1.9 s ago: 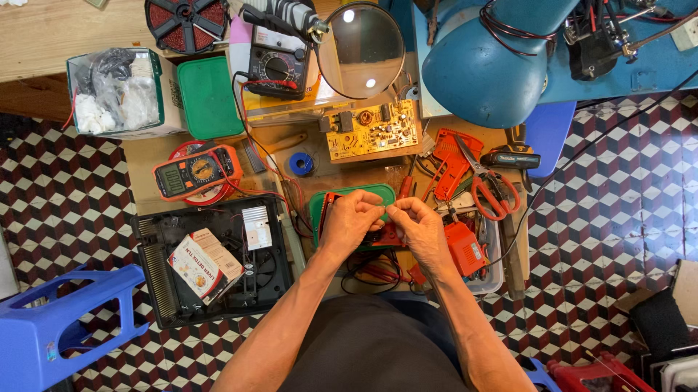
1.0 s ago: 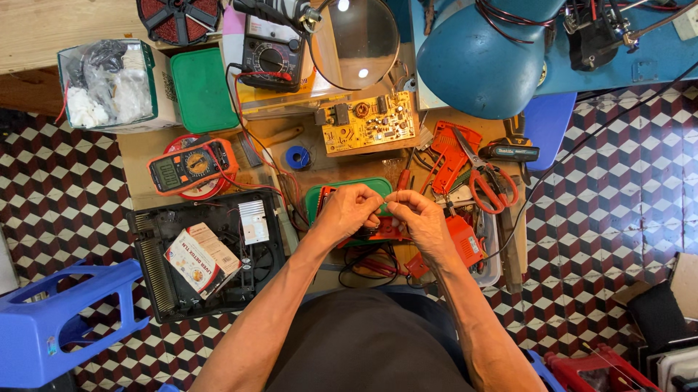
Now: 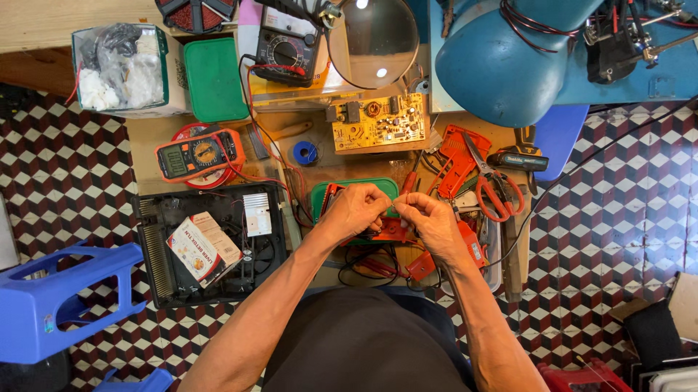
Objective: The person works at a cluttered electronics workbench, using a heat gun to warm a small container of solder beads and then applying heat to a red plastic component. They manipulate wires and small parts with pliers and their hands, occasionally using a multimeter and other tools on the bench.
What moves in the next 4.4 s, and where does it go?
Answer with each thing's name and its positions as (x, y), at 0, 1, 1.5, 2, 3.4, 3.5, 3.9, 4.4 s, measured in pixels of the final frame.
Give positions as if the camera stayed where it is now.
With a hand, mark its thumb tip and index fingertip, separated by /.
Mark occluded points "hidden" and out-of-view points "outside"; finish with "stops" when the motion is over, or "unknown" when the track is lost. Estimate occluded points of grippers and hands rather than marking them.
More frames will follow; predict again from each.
left hand: (389, 200)/(386, 207) (394, 212)/(388, 193) (389, 209)/(388, 201) (389, 209)/(386, 205) (388, 212)/(387, 199) (390, 212)/(388, 200) (392, 212)/(389, 208) (391, 214)/(386, 207)

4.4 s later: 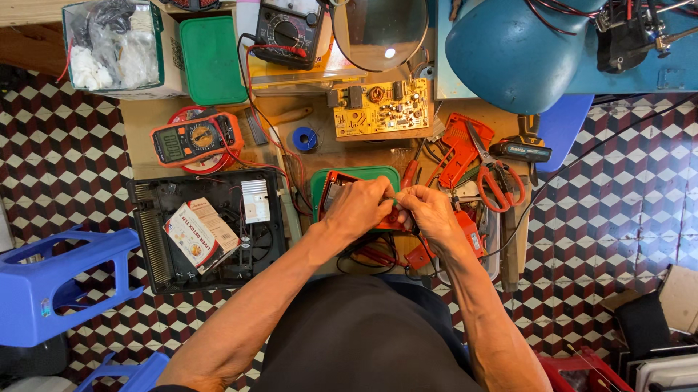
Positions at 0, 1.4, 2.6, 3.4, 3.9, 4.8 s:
right hand: (400, 196)/(398, 202) (405, 194)/(399, 199) (403, 204)/(403, 200) (408, 203)/(402, 211) (403, 207)/(401, 216) (402, 218)/(401, 206)

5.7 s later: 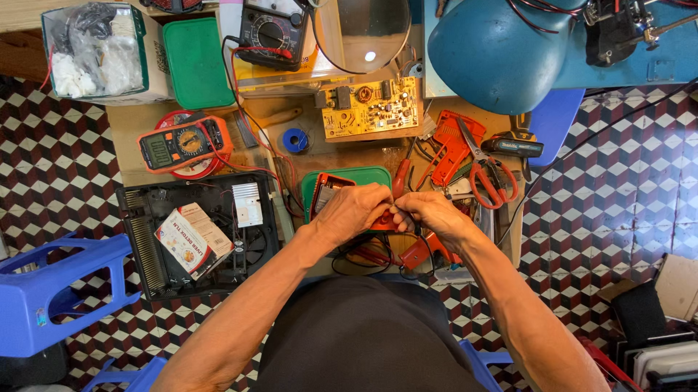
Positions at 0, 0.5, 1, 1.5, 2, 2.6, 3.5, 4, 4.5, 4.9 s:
left hand: (389, 208)/(384, 202) (387, 213)/(387, 204) (387, 206)/(379, 207) (388, 205)/(381, 202) (387, 208)/(380, 208) (384, 209)/(388, 191) (391, 201)/(388, 199) (392, 192)/(386, 191) (393, 193)/(384, 190) (385, 203)/(392, 179)
right hand: (401, 201)/(394, 214) (399, 203)/(395, 209) (399, 206)/(399, 203) (399, 206)/(399, 204) (394, 211)/(398, 207) (403, 210)/(403, 204) (400, 209)/(399, 204) (405, 197)/(400, 200) (407, 184)/(401, 189) (408, 186)/(403, 189)

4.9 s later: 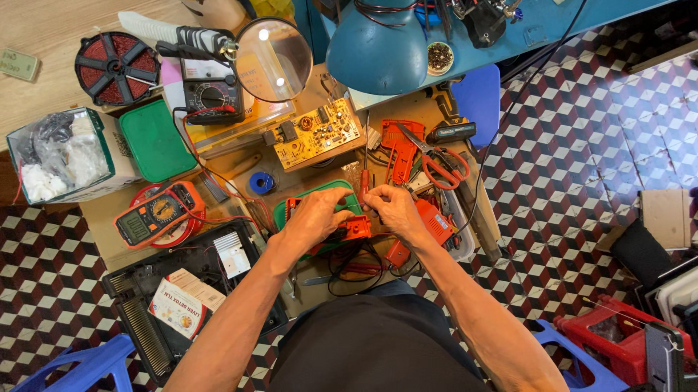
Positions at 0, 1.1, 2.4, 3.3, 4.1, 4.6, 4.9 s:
red-orange soldering gun: (432, 222) (432, 222) (432, 222) (432, 222) (432, 222) (432, 220) (451, 227)
thin black power cord: (354, 272) (355, 267) (349, 260) (347, 255) (353, 267) (356, 268) (361, 270)
left hand: (351, 216)/(350, 194) (353, 199)/(346, 198) (350, 198)/(343, 197) (348, 187)/(340, 187) (355, 206)/(350, 203) (358, 204)/(353, 202) (362, 202)/(354, 202)
right hand: (367, 196)/(365, 201) (396, 245)/(398, 244) (501, 252)/(507, 252) (459, 192)/(452, 179) (424, 225)/(426, 239) (389, 229)/(392, 236) (430, 246)/(430, 254)

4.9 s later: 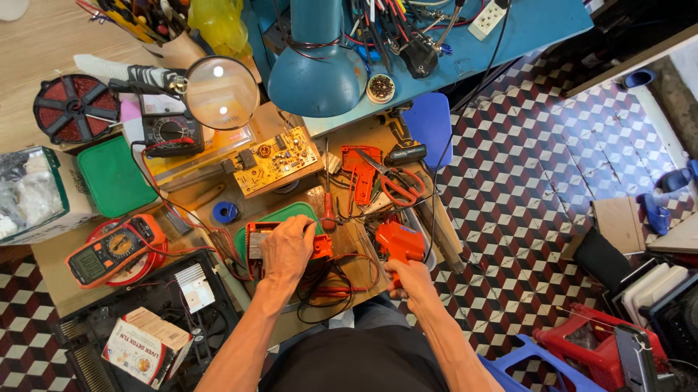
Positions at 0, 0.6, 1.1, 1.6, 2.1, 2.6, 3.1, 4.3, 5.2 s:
red-orange soldering gun: (400, 243) (555, 219) (464, 97) (457, 99) (495, 109) (430, 136) (417, 143) stops
small round tin of solder beads: (381, 88) (381, 88) (381, 88) (381, 88) (383, 89) (321, 150) (327, 147) (334, 144) (333, 146)
thin black power cord: (325, 294) (324, 284) (344, 273) stops
left hand: (315, 225)/(308, 225) (320, 218)/(312, 213) (353, 222)/(344, 207) (401, 104)/(380, 71) (400, 91)/(378, 70) (338, 152)/(306, 133) (339, 150)/(312, 132) (342, 154)/(321, 125) (341, 154)/(320, 126)
right hand: (388, 264)/(390, 272) (478, 237)/(493, 220) (430, 119)/(429, 126) (425, 125)/(429, 134) (455, 150)/(447, 131) (399, 168)/(398, 164) (392, 174)/(392, 167) (391, 177)/(393, 174) (391, 178)/(392, 174)

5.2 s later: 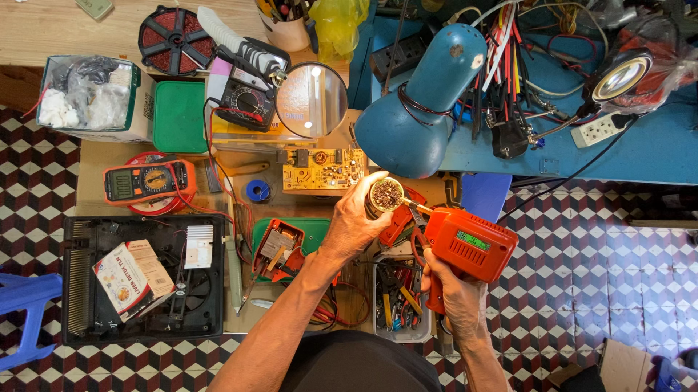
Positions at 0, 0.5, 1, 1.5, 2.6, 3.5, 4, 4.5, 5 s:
red-orange soldering gun: (468, 245) (466, 244) (462, 245) (463, 245) (466, 248) (471, 261) stops
right hand: (428, 257)/(430, 253) (426, 256)/(429, 252) (424, 256)/(426, 251) (423, 255)/(425, 250) (425, 258)/(429, 251) (432, 269)/(433, 263) (429, 274)/(430, 267) (425, 272)/(429, 266) (432, 270)/(435, 262)

